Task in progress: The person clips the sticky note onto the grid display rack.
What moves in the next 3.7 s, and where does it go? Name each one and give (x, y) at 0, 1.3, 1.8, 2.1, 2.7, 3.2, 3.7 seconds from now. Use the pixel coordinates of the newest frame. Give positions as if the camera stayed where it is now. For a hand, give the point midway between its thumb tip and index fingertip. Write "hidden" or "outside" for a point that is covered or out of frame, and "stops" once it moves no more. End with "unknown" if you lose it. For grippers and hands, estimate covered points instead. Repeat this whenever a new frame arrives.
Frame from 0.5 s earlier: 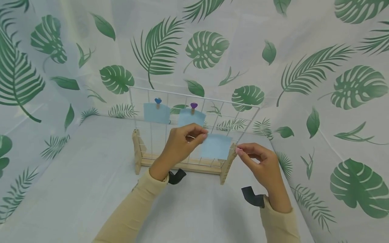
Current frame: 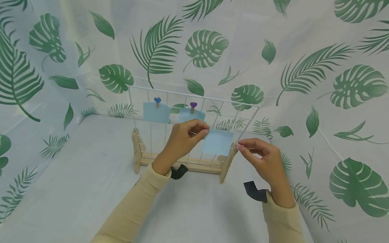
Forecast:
light blue sticky note: (218, 143) (221, 135) (222, 132) (222, 130) (222, 128) stops
small wooden clip with pink heart: (236, 146) (237, 135) (237, 132) (236, 129) (236, 124) (235, 118) (230, 115)
left hand: (215, 131) (219, 124) (220, 121) (220, 119) (221, 117) stops
right hand: (245, 147) (246, 133) (246, 130) (245, 127) (245, 121) (244, 116) (241, 113)

